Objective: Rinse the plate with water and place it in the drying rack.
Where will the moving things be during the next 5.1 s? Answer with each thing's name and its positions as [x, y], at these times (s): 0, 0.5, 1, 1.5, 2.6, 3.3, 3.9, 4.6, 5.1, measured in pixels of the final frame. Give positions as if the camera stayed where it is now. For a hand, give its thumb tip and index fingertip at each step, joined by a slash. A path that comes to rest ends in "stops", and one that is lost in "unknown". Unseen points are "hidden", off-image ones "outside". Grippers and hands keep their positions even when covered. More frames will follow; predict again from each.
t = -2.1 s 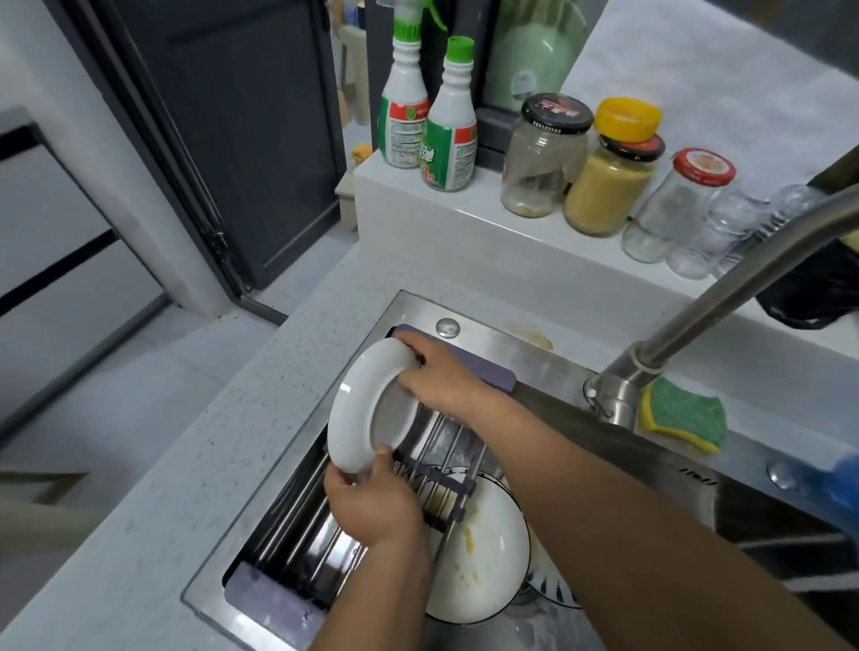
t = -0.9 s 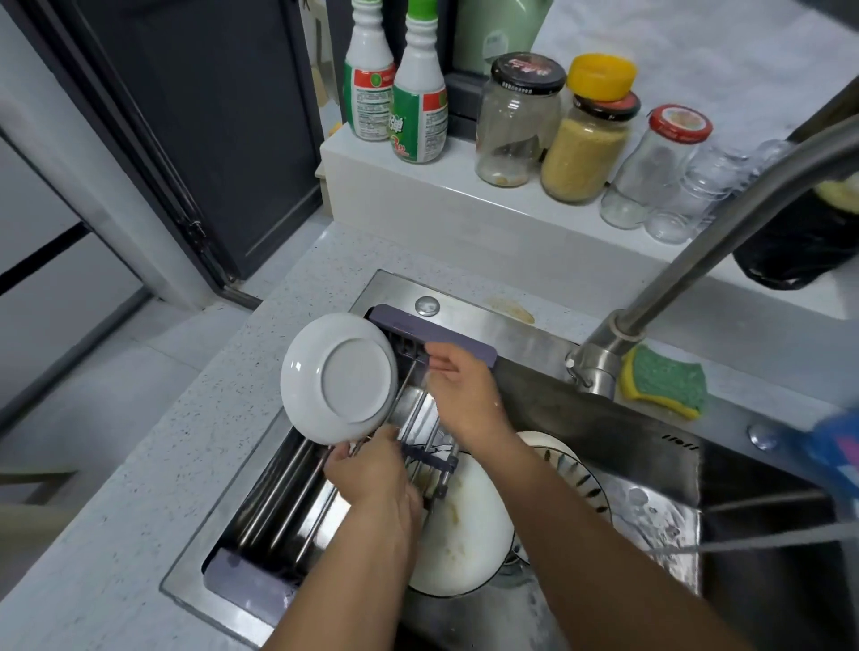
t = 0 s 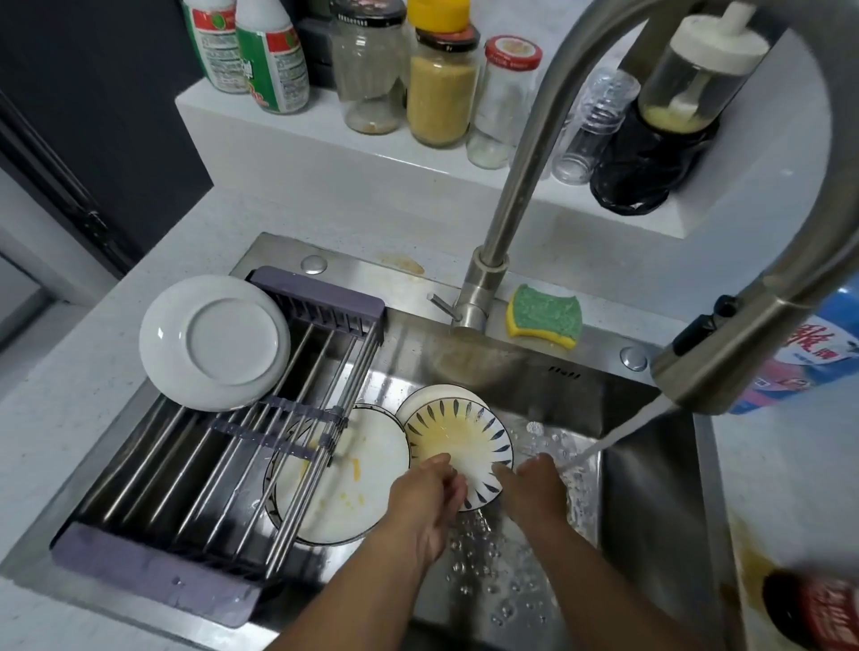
white plate with blue petal rim: [456, 451] [462, 458] [468, 460] [509, 460] [560, 471] [587, 491] [629, 526] [580, 488] [616, 497]
left hand: [451, 476]/[453, 462] [453, 517]/[457, 517] [455, 488]/[466, 501] [464, 486]/[481, 460] [536, 514]/[524, 456] [578, 545]/[555, 473] [592, 562]/[605, 525] [542, 479]/[490, 427] [576, 411]/[539, 410]
right hand: [495, 467]/[518, 474] [503, 489]/[504, 492] [511, 481]/[508, 483] [548, 458]/[541, 463] [602, 486]/[585, 474] [625, 474]/[605, 475] [638, 439]/[610, 466] [620, 452]/[599, 450] [628, 444]/[627, 464]

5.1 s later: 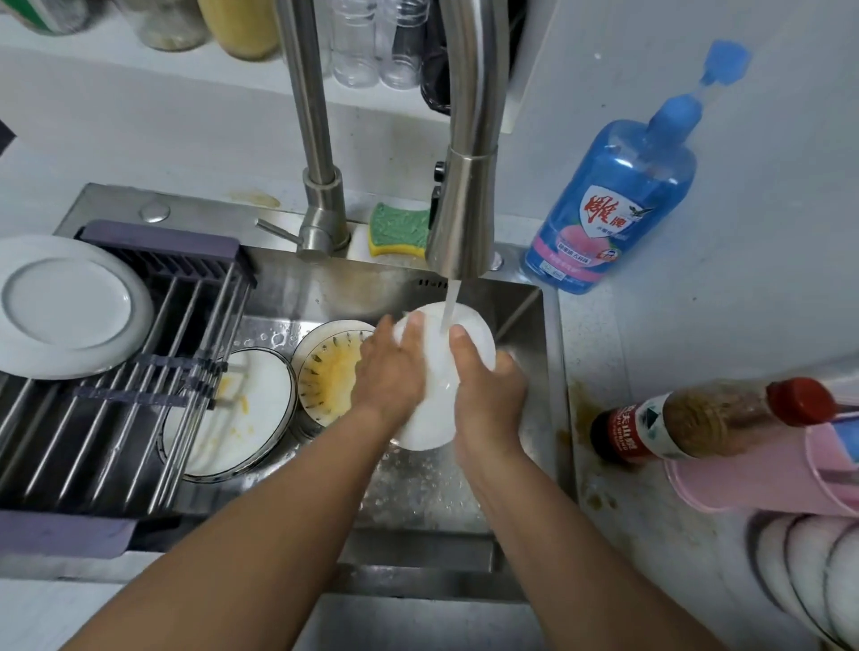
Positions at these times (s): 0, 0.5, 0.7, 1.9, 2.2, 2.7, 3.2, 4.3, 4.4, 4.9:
white plate with blue petal rim: [440, 375] [414, 382] [422, 406] [438, 374] [429, 374] [413, 368] [415, 425] [394, 357] [380, 376] [388, 381]
left hand: [416, 311]/[404, 321] [410, 379]/[415, 365] [424, 417]/[424, 375] [434, 319]/[402, 314] [366, 314]/[388, 353] [421, 378]/[414, 360] [427, 432]/[436, 397] [331, 318]/[397, 363] [336, 313]/[402, 359] [350, 366]/[342, 358]
right hand: [459, 330]/[461, 348] [456, 336]/[449, 354] [443, 317]/[442, 345] [447, 335]/[441, 354] [468, 328]/[456, 346] [462, 331]/[445, 356] [378, 323]/[387, 347] [380, 374]/[406, 394] [363, 410]/[394, 406] [437, 403]/[443, 394]

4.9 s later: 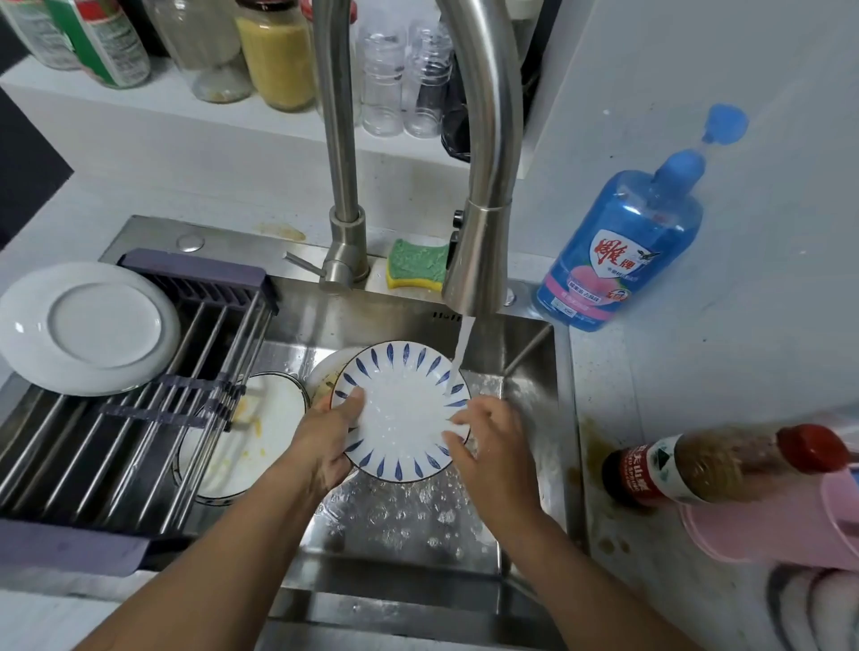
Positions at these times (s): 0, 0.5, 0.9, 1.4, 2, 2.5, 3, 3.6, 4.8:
white plate with blue petal rim: [400, 411] [409, 388] [409, 417] [416, 396] [392, 371] [287, 359] [85, 303] [89, 329] [106, 330]
left hand: [364, 394]/[357, 386] [430, 446]/[421, 419] [375, 381]/[379, 393] [403, 461]/[393, 378] [348, 399]/[357, 372] [231, 392]/[214, 349] [47, 363]/[2, 353] [94, 370]/[67, 390] [197, 311]/[185, 321]
right hand: [448, 434]/[454, 425] [453, 411]/[446, 408] [449, 366]/[445, 383] [472, 416]/[463, 420] [447, 371]/[435, 359] [332, 375]/[366, 335] [148, 292]/[162, 241] [124, 290]/[108, 259] [243, 290]/[243, 287]

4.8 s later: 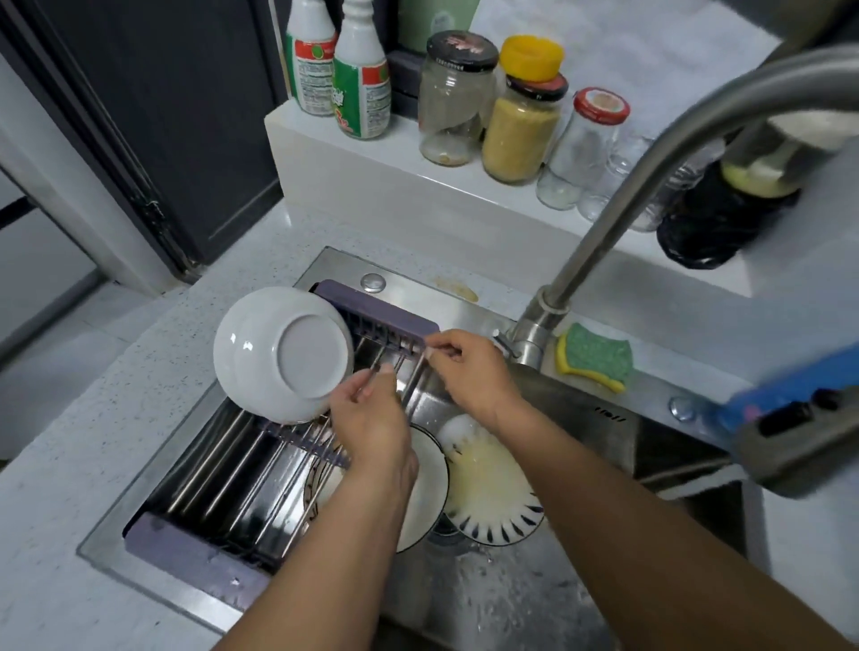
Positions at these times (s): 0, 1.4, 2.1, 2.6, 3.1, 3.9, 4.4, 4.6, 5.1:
white plate with blue petal rim: [491, 487] [525, 494] [600, 544] [591, 539] [617, 535] [619, 527] [648, 523] [645, 529] [644, 514]
left hand: [388, 364]/[373, 370] [492, 530]/[490, 532] [539, 519]/[550, 506] [542, 485]/[553, 498] [552, 450]/[564, 467] [555, 451]/[563, 488] [611, 539]/[570, 475] [626, 542]/[600, 489] [658, 460]/[587, 438]
right hand: [429, 349]/[425, 344] [567, 524]/[564, 514] [652, 551]/[634, 557] [601, 525]/[602, 488] [613, 626]/[584, 560] [638, 599]/[618, 576] [704, 473]/[680, 493] [697, 450]/[672, 468] [679, 464]/[666, 480]

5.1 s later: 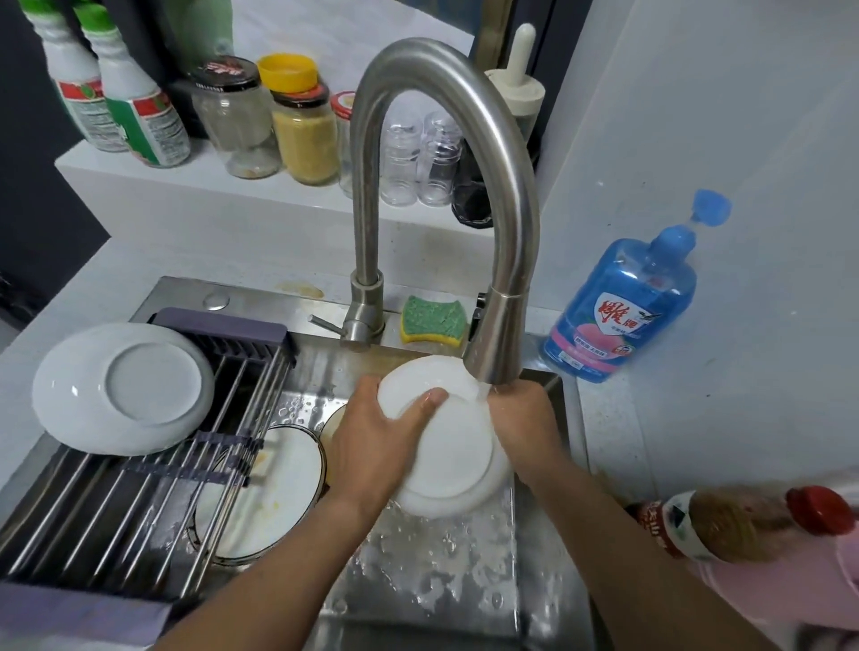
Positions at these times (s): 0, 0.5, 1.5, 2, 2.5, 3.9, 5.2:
white plate with blue petal rim: [443, 435] [462, 436] [445, 474] [418, 421] [438, 439] [442, 447] [446, 446]
left hand: [439, 388]/[399, 388] [460, 381]/[442, 350] [452, 491]/[463, 439] [412, 461]/[414, 410] [427, 431]/[427, 410] [426, 415]/[407, 396] [432, 453]/[420, 443]
right hand: [486, 390]/[479, 407] [480, 384]/[474, 407] [401, 389]/[411, 400] [477, 374]/[462, 404] [497, 381]/[488, 391] [488, 381]/[478, 418] [509, 410]/[502, 428]

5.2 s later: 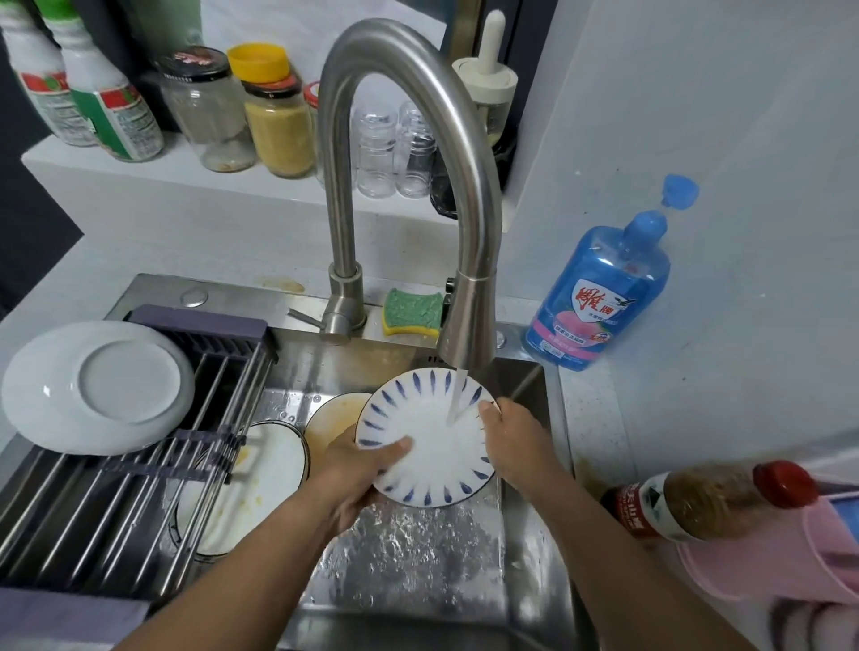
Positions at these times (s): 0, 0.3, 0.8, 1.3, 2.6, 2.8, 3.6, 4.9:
white plate with blue petal rim: [428, 436] [425, 426] [421, 444] [415, 451] [413, 415] [402, 399] [318, 403] [129, 391]
left hand: [413, 443]/[402, 435] [416, 469]/[405, 434] [381, 400]/[399, 411] [378, 434]/[384, 424] [374, 450]/[373, 409] [372, 438]/[358, 401] [284, 446]/[252, 391] [139, 419]/[121, 430]
right hand: [489, 399]/[484, 418] [465, 439]/[458, 442] [458, 400]/[454, 431] [458, 402]/[456, 423] [472, 371]/[451, 407] [480, 367]/[441, 392] [353, 436]/[380, 424] [157, 353]/[157, 330]

